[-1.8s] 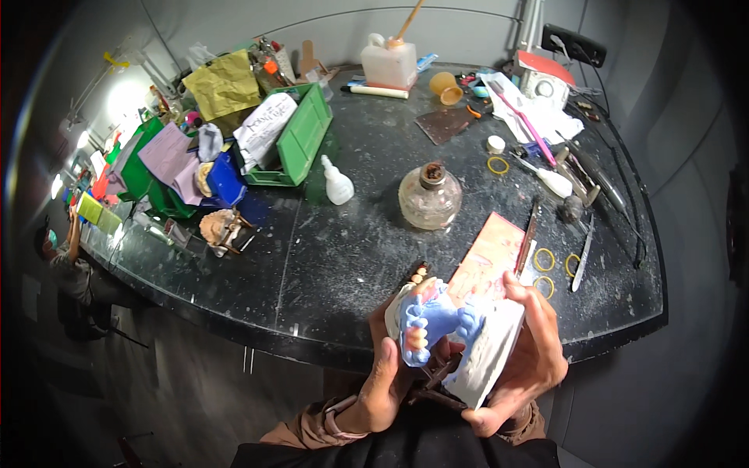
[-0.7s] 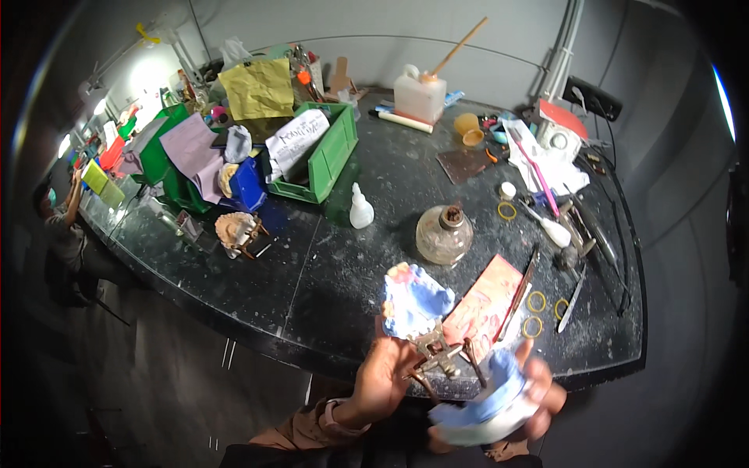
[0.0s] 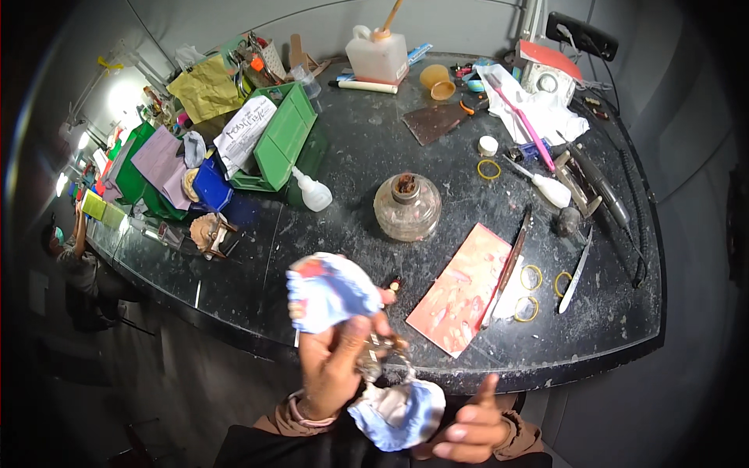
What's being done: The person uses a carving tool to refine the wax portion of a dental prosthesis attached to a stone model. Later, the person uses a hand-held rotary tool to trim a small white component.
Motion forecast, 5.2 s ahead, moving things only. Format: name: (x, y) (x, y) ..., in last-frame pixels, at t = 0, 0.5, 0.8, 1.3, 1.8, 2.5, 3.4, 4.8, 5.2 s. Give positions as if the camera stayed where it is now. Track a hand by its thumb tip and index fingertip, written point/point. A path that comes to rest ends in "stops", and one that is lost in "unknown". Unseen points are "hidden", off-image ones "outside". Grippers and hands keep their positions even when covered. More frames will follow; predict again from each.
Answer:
blue and white dental casts on metal articulator: (365, 349) (286, 333) (282, 332) (288, 321) stops
dark strip of denture teeth: (393, 287) (393, 287) (376, 311) (387, 295) stops
small white denture tooth: hidden hidden hidden hidden hidden hidden (347, 420) (348, 440) (356, 432)
left hand: (360, 313)/(339, 260) (272, 298)/(256, 264) (286, 311)/(258, 267) (294, 306)/(264, 269) (299, 324)/(261, 277) (357, 424)/(349, 420) (345, 413)/(340, 414) (339, 428)/(340, 423) (350, 426)/(342, 414)
right hand: (420, 442)/(451, 445) (452, 343)/(438, 317) (415, 313)/(396, 284) (417, 313)/(417, 301) (422, 305)/(422, 295) (350, 425)/(357, 412) (337, 410)/(335, 408) (333, 436)/(339, 425) (337, 438)/(357, 425)

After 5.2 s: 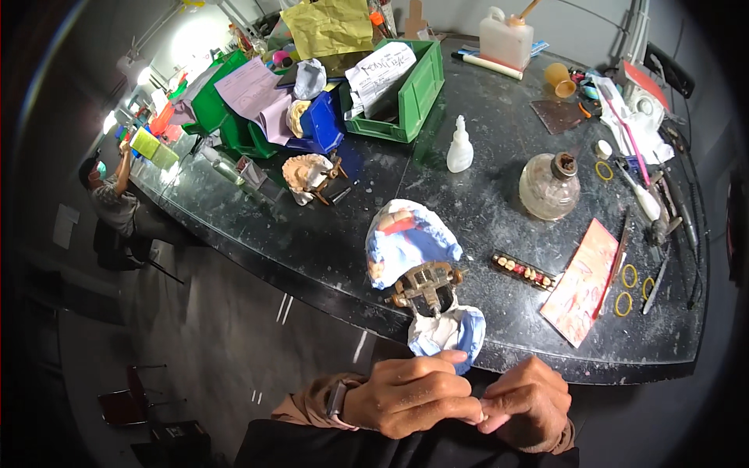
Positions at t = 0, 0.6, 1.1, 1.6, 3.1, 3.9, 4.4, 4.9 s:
left hand: (471, 410)/(474, 395) (490, 381)/(497, 370) (487, 387)/(489, 379) (313, 360)/(315, 349) (327, 266)/(338, 261) (445, 272)/(425, 228) (442, 272)/(419, 226) (442, 272)/(419, 226)
right hand: (455, 425)/(488, 408) (493, 392)/(516, 378) (494, 391)/(509, 388) (593, 334)/(596, 321) (530, 286)/(535, 272) (536, 282)/(539, 274) stops

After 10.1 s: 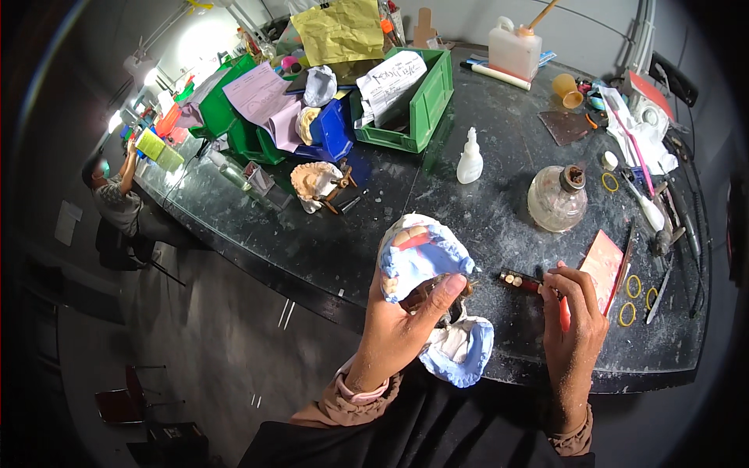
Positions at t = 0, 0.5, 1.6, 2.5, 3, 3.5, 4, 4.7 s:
blue and white dental casts on metal articulator: (434, 295) (441, 308) (458, 371) (454, 371) (458, 368) (467, 369) (504, 394) (493, 418)
small white denture tooth: hidden hidden (489, 343) (485, 343) (571, 343) hidden hidden hidden
left hand: (457, 283)/(434, 238) (462, 291)/(434, 247) (485, 375)/(464, 320) (482, 372)/(459, 323) (471, 351)/(461, 316) (407, 329)/(448, 292) (417, 357)/(460, 304) (475, 467)/(484, 365)
right hand: (550, 288)/(555, 281) (558, 293)/(565, 282) (478, 350)/(499, 325) (473, 351)/(488, 311) (544, 346)/(560, 317) (609, 449)/(588, 436) (633, 346)/(597, 343) outside/(579, 442)

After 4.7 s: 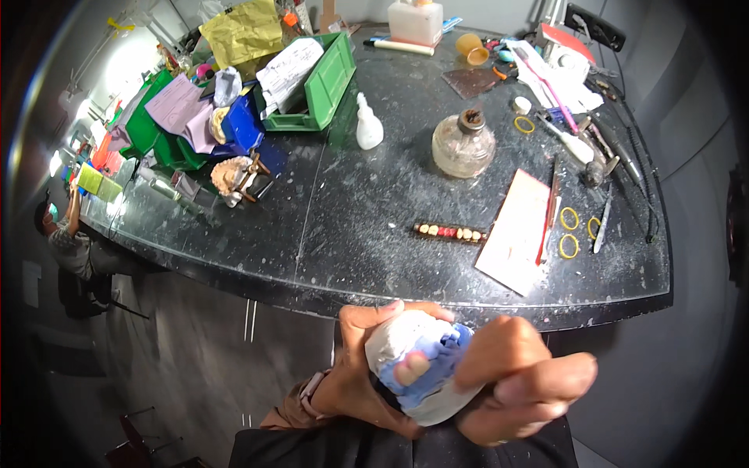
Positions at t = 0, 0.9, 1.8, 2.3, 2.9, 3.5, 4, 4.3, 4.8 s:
blue and white dental casts on metal articulator: (424, 365) (374, 407) (365, 402) (377, 381) (385, 372) (386, 366) (398, 412) (428, 421) (441, 428)
small white denture tooth: hidden (443, 382) (496, 320) hidden hidden hidden hidden hidden hidden
left hand: (440, 427)/(406, 313) (338, 397)/(384, 347) (350, 422)/(354, 339) (386, 391)/(362, 327) (396, 389)/(395, 315) (391, 391)/(400, 310) (408, 430)/(420, 359) (422, 462)/(443, 358) (417, 464)/(469, 378)
right hand: (564, 422)/(526, 377) (425, 399)/(410, 368) (468, 335)/(470, 303) (458, 293)/(455, 271) (458, 285)/(454, 266) (458, 284)/(453, 264) stops

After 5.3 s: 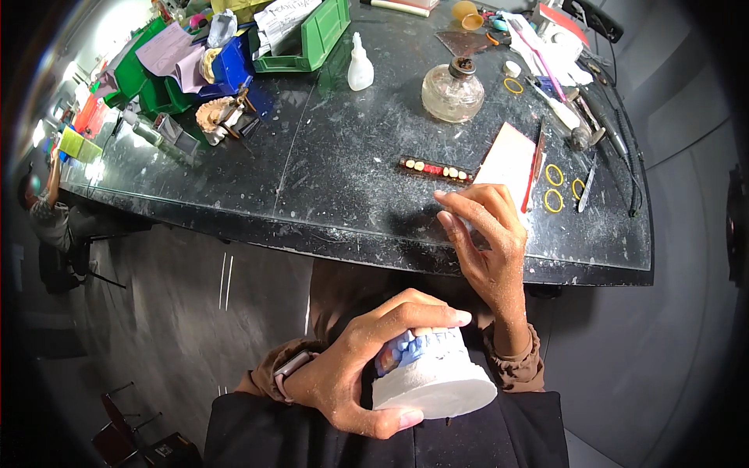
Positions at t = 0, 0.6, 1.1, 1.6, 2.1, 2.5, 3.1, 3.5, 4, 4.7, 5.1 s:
blue and white dental casts on metal articulator: (431, 371) (431, 371) (418, 362) (417, 370) (419, 362) (426, 346) (421, 313) (412, 310) (414, 299) (390, 260) (390, 262)
left hand: (405, 417)/(459, 317) (403, 414)/(458, 316) (407, 411)/(433, 277) (435, 399)/(439, 289) (438, 390)/(441, 289) (436, 384)/(430, 286) (450, 350)/(366, 295) (439, 356)/(369, 237) (448, 335)/(251, 247) (442, 291)/(251, 357) (417, 295)/(305, 316)

